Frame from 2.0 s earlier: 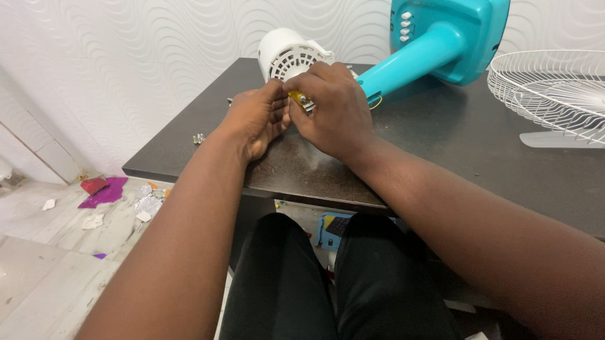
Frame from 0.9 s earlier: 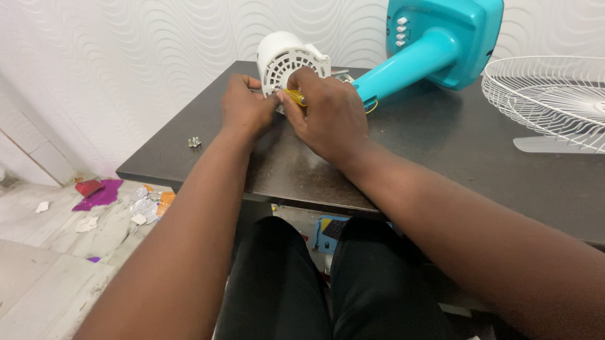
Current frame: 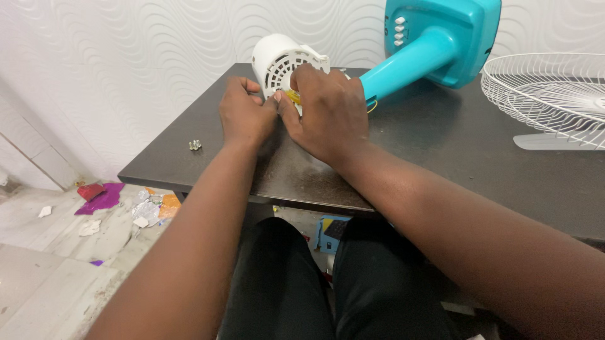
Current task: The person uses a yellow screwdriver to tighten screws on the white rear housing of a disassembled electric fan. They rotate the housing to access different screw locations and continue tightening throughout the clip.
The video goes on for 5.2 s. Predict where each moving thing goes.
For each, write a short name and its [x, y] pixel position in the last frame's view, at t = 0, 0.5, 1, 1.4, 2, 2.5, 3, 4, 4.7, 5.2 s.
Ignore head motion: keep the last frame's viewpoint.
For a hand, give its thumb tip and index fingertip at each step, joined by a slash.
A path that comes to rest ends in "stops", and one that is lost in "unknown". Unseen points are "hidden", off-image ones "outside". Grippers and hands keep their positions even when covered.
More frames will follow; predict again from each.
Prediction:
yellow screwdriver: [292, 96] [299, 99] [298, 101] [299, 98] [296, 104] [299, 102] [302, 104] [305, 97] [324, 85] [322, 87]
left hand: [276, 95]/[255, 91] [285, 86]/[294, 97] [282, 89]/[294, 97] [285, 88]/[295, 96] [284, 92]/[291, 100] [284, 90]/[290, 99] [281, 91]/[288, 100] [285, 93]/[278, 86] [282, 92]/[273, 83] [280, 92]/[276, 86]
right hand: [278, 97]/[297, 92] [287, 96]/[294, 93] [287, 99]/[295, 88] [287, 100]/[295, 89] [287, 108]/[290, 86] [288, 102]/[297, 83] [289, 104]/[296, 90] [285, 95]/[301, 91] [306, 72]/[317, 72] [303, 74]/[315, 75]

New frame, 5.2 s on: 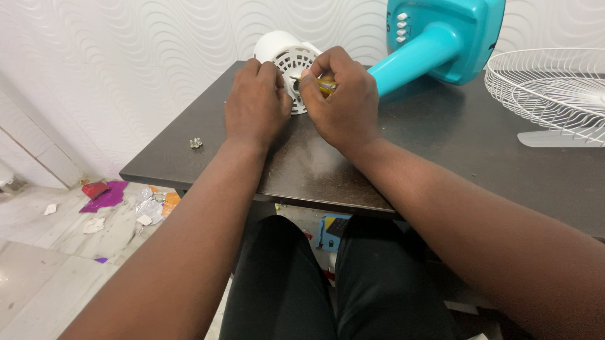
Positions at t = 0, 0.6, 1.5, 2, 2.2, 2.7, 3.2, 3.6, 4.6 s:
yellow screwdriver: [323, 85] [323, 87] [317, 89] [314, 91] [311, 87] [310, 90] [308, 92] [306, 93] [307, 99]
left hand: [281, 90]/[277, 85] [283, 87]/[274, 85] [273, 102]/[260, 82] [275, 101]/[261, 83] [277, 101]/[261, 83] [280, 101]/[260, 85] stops
right hand: [304, 72]/[316, 72] [304, 75]/[315, 74] [300, 82]/[316, 82] [295, 91]/[309, 89] [296, 89]/[309, 83] [299, 93]/[309, 84] [298, 100]/[304, 85] [296, 100]/[304, 86] [297, 103]/[303, 93]

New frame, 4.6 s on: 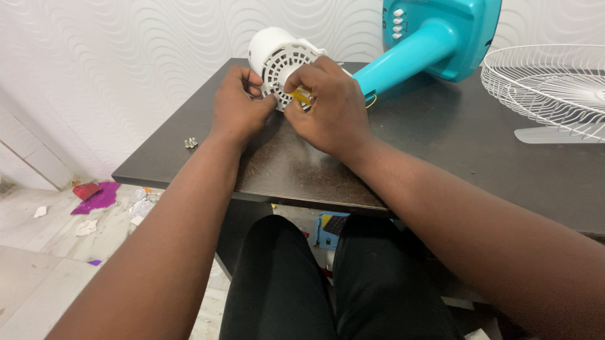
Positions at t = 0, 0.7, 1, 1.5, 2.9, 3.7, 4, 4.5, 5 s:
yellow screwdriver: [300, 96] [300, 78] [299, 79] [297, 82] [301, 91] [302, 96] [300, 92] [306, 89] [314, 85]
left hand: [275, 99]/[256, 84] [275, 99]/[256, 84] [276, 99]/[257, 85] [276, 99]/[257, 85] [275, 97]/[264, 82] [280, 85]/[274, 81] [277, 85]/[270, 79] [280, 91]/[271, 83] [274, 90]/[265, 88]
right hand: [290, 100]/[295, 90] [290, 87]/[297, 71] [289, 86]/[296, 71] [288, 88]/[295, 74] [290, 93]/[300, 73] [287, 92]/[298, 78] [287, 94]/[299, 79] [292, 89]/[304, 81] [300, 82]/[310, 74]

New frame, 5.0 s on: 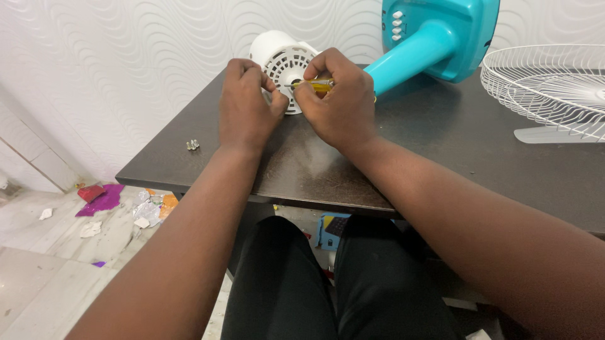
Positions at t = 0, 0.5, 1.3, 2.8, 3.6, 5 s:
yellow screwdriver: [316, 86] [316, 87] [313, 92] [309, 94] [311, 92] [352, 65]
left hand: [276, 91]/[267, 89] [270, 90]/[261, 88] [245, 123]/[244, 120] [217, 141]/[195, 124] [212, 137]/[196, 132] [249, 48]/[250, 70]
right hand: [302, 83]/[312, 75] [302, 84]/[311, 77] [298, 91]/[306, 86] [293, 94]/[303, 89] [294, 92]/[302, 85] [334, 82]/[344, 66]

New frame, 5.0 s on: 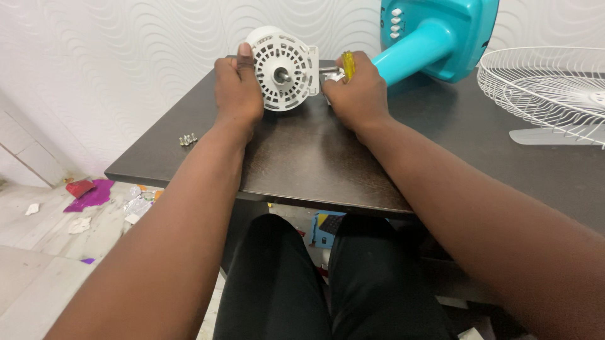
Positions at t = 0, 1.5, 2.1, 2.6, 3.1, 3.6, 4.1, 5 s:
yellow screwdriver: [348, 66] [369, 50] [366, 55] [365, 50] [352, 57] [339, 62] [344, 61] [335, 63]
white fan motor housing: [281, 69] [295, 59] [297, 44] [296, 45] [295, 51] stops
left hand: [244, 45]/[246, 68] [281, 7]/[272, 12] [327, 90]/[263, 3] [314, 74]/[266, 1] [317, 76]/[269, 12] [318, 78]/[273, 10] [316, 82]/[273, 13] [314, 78]/[268, 13]
right hand: [329, 83]/[340, 66] [350, 38]/[360, 32] [351, 51]/[362, 42] [347, 47]/[350, 53] [324, 50]/[337, 55] [314, 58]/[326, 58] [320, 55]/[333, 59] [311, 64]/[327, 54]

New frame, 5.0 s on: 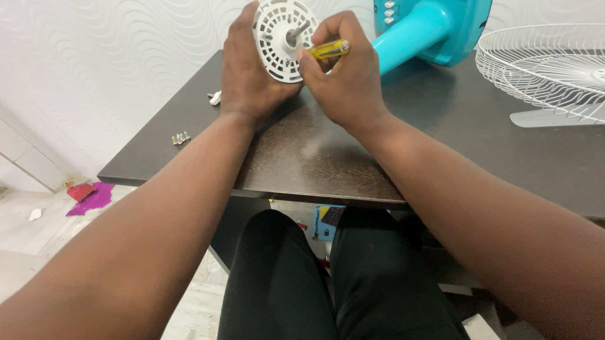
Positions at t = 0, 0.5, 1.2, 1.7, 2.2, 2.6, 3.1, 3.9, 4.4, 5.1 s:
yellow screwdriver: [325, 50] [323, 45] [318, 64] [324, 56] [324, 49] [319, 63] [329, 64] [310, 69] [318, 50] [324, 50]
left hand: [305, 68]/[254, 1] [308, 81]/[264, 4] [304, 67]/[251, 3] [303, 69]/[253, 3] [303, 74]/[260, 5] stops
right hand: [300, 53]/[317, 42] [297, 44]/[309, 48] [295, 64]/[303, 60] [295, 49]/[313, 53] [297, 53]/[320, 60] [306, 69]/[303, 59] [301, 52]/[323, 74] [294, 70]/[292, 64] [296, 57]/[308, 50] [293, 47]/[319, 59]

